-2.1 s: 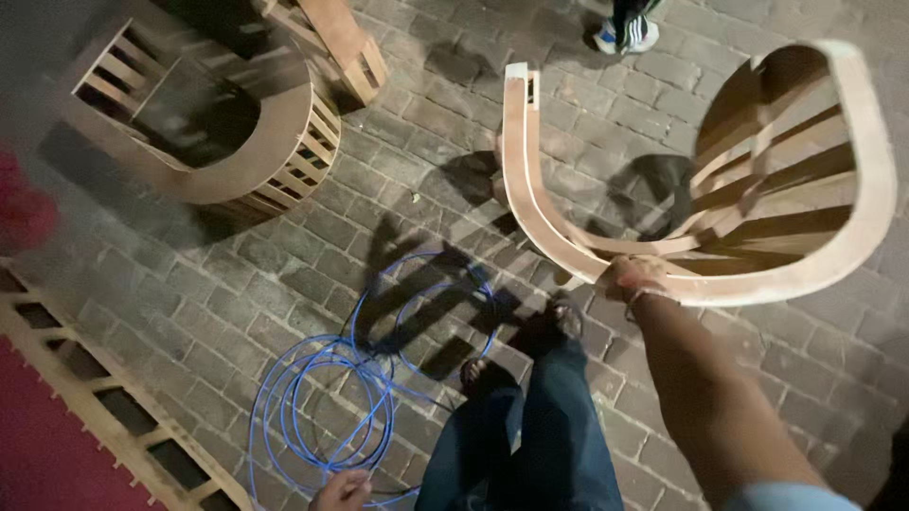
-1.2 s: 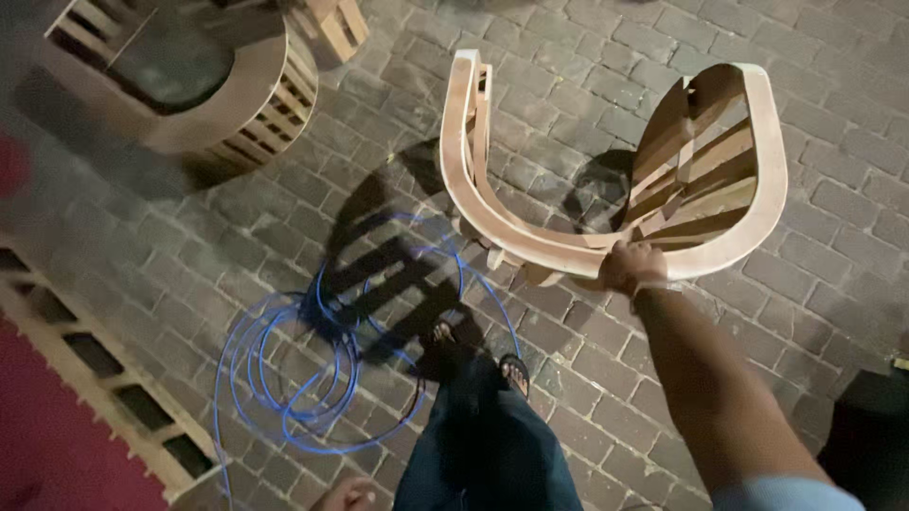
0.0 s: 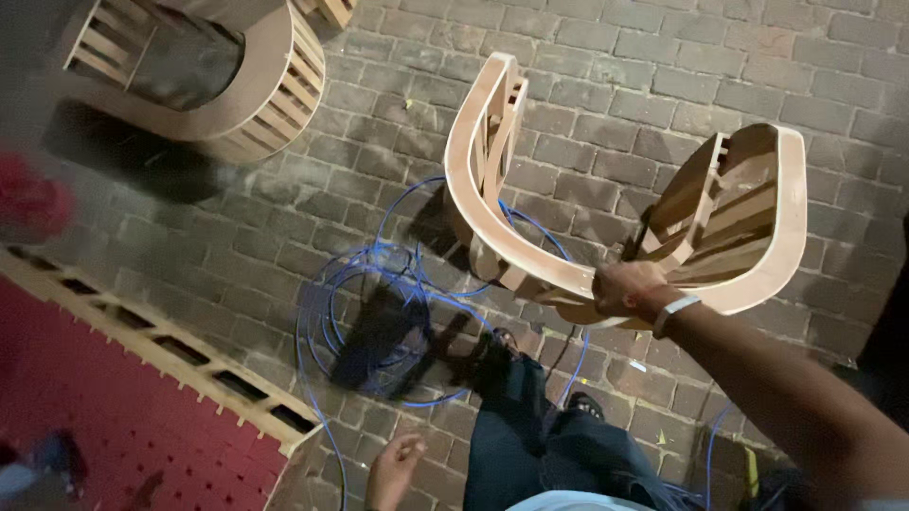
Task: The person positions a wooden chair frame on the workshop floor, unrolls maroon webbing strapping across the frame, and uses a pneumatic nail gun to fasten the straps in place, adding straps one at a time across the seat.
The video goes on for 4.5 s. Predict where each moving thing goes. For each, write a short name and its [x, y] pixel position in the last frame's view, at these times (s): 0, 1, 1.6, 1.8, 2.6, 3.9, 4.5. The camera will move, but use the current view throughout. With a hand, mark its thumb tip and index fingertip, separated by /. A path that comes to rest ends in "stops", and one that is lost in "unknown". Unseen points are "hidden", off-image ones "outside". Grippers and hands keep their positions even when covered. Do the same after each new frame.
curved slatted wooden chair frame: [632, 234] [668, 318] [630, 380] [576, 421] outside outside outside
left hand: [423, 446]/[417, 438] [603, 412]/[566, 361] [565, 501]/[529, 448] outside/[482, 492] outside outside outside
right hand: [601, 299]/[609, 296] [807, 376]/[835, 329] [778, 427]/[818, 417] [711, 501]/[743, 492] outside outside outside

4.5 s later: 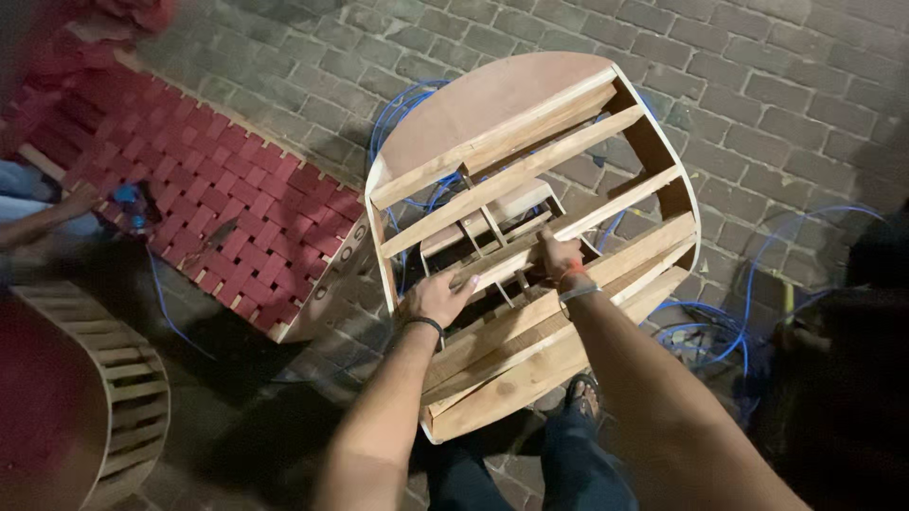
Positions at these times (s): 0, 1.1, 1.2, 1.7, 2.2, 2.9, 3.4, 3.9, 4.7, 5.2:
curved slatted wooden chair frame: [528, 241] [551, 267] [558, 266] [541, 281] [531, 278] [528, 257] [517, 253] [512, 255] [505, 278] [515, 275]
left hand: [476, 282]/[460, 272] [466, 335]/[465, 267] [478, 344]/[477, 277] [466, 362]/[459, 294] [455, 353]/[452, 285] [457, 311]/[444, 243] [485, 382]/[474, 329] [482, 378]/[474, 331] [484, 411]/[489, 338] [477, 414]/[486, 344]
right hand: [531, 212]/[542, 236] [535, 264]/[515, 293] [547, 268]/[529, 299] [523, 298]/[506, 326] [504, 350]/[525, 299] [507, 321]/[515, 262] [490, 325]/[498, 261] [485, 330]/[495, 268] [536, 441]/[546, 424] [544, 488]/[547, 476]

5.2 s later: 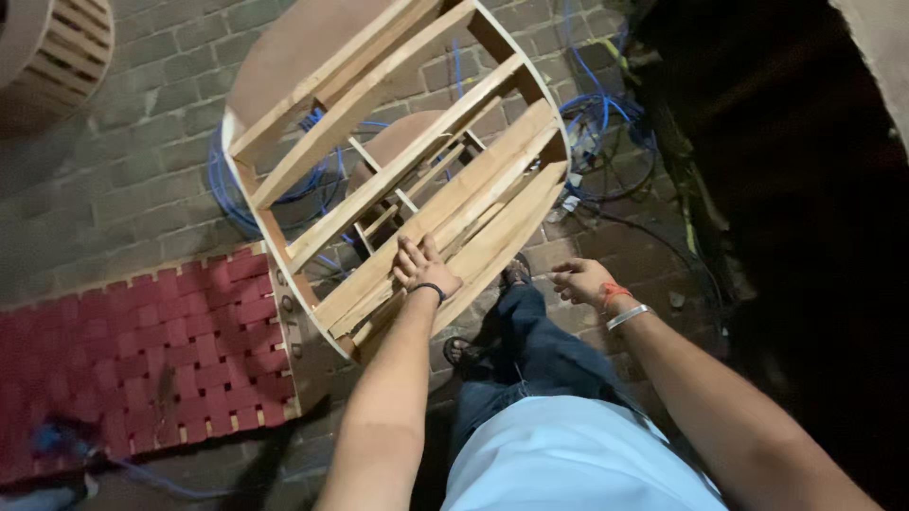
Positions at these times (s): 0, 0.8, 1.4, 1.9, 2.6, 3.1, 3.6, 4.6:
left hand: [463, 282]/[424, 231] [434, 262]/[394, 227] [443, 230]/[416, 202] [414, 279]/[397, 266] [381, 336]/[376, 321] [418, 274]/[427, 296] [607, 287]/[591, 264] [489, 307]/[478, 296]
right hand: [544, 271]/[542, 267] [483, 209]/[480, 206] [505, 163]/[500, 164] [481, 170]/[474, 167] [446, 263]/[448, 255] [547, 240]/[540, 246] [608, 236]/[586, 228] [490, 279]/[474, 273]

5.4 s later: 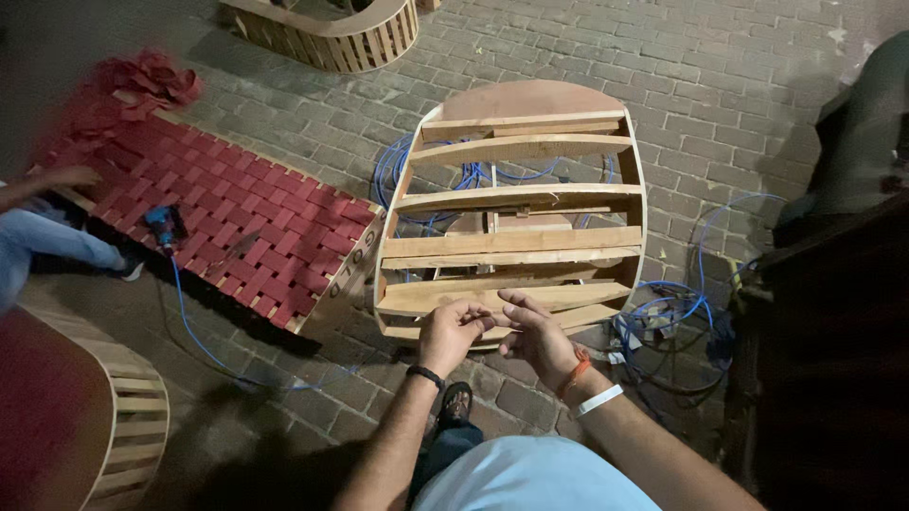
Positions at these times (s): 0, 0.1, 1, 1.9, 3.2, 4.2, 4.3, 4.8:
left hand: [491, 321]/[487, 313] [488, 324]/[484, 306] [463, 315]/[461, 298] [466, 306]/[482, 281] outside outside outside outside
right hand: [512, 308]/[503, 293] [529, 289]/[525, 271] [817, 111]/[802, 96] [484, 268]/[482, 274] outside outside outside outside

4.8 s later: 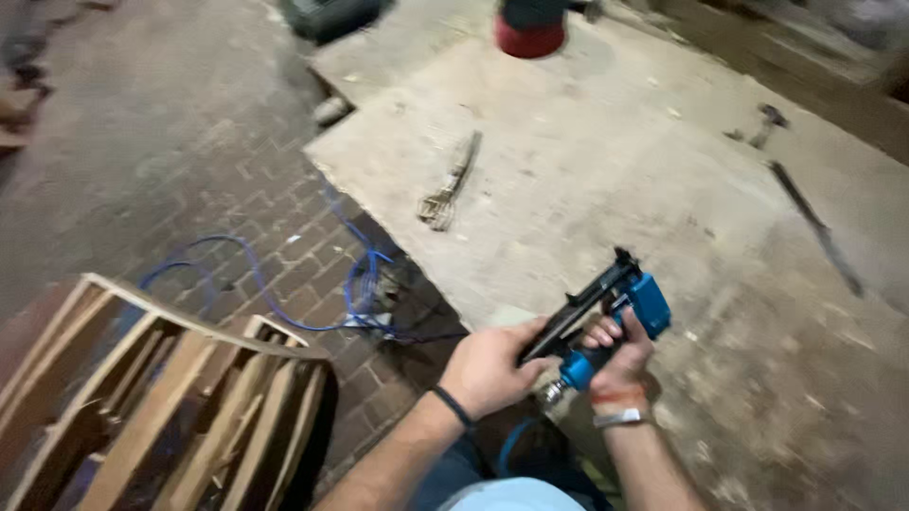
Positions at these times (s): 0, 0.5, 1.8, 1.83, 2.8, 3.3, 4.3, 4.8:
blue pneumatic staple gun: [608, 315] [724, 358] [727, 470] [727, 470] [714, 471] [731, 476] [767, 470] [753, 459]
left hand: [545, 366]/[546, 319] [687, 407]/[673, 364] [678, 483]/[687, 457] [678, 485]/[686, 457] [665, 493]/[674, 457] [682, 494]/[681, 469] [708, 485]/[709, 466] [695, 497]/[704, 444]
right hand: [633, 309]/[618, 317] [763, 356]/[735, 380] outside outside outside outside outside [854, 477]/[882, 491]

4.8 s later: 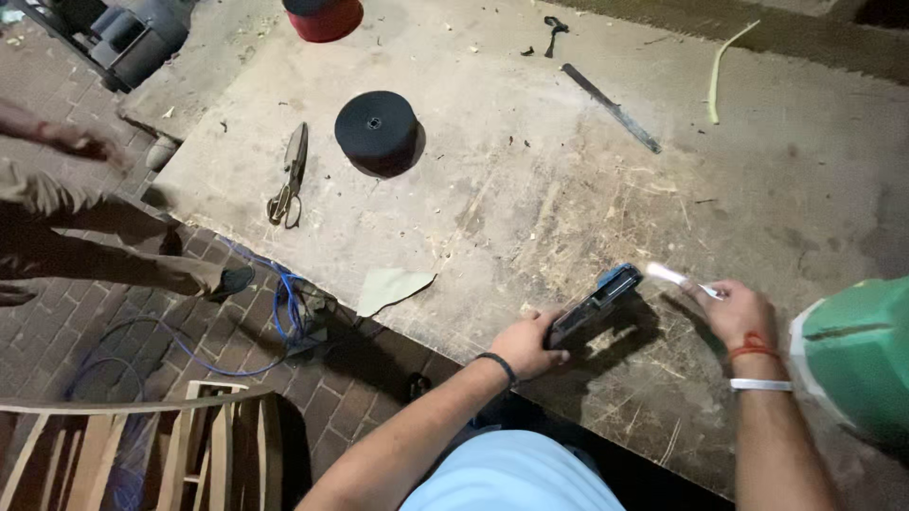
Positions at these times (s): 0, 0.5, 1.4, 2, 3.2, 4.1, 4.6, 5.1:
blue pneumatic staple gun: [594, 304] [582, 320] [546, 273] [461, 233] [448, 205] stops
strip of metal staples: [693, 285] [705, 311] [656, 302] [625, 296] stops
roll of maroon webbing: [378, 132] [378, 132] [378, 132] [378, 132] [382, 175] [343, 232] stops
left hand: [565, 356]/[563, 311] [533, 379]/[525, 351] [511, 351]/[510, 327] [413, 232]/[430, 248] [351, 194]/[364, 166] [354, 257]/[342, 207] [355, 256]/[350, 204] [348, 228]/[348, 204]
right hand: [682, 288]/[709, 291] [696, 324]/[699, 310] [605, 283]/[617, 261] [465, 222]/[459, 242] [405, 220]/[414, 183] [351, 233]/[352, 223] [354, 231]/[349, 219] [359, 219]/[360, 209]

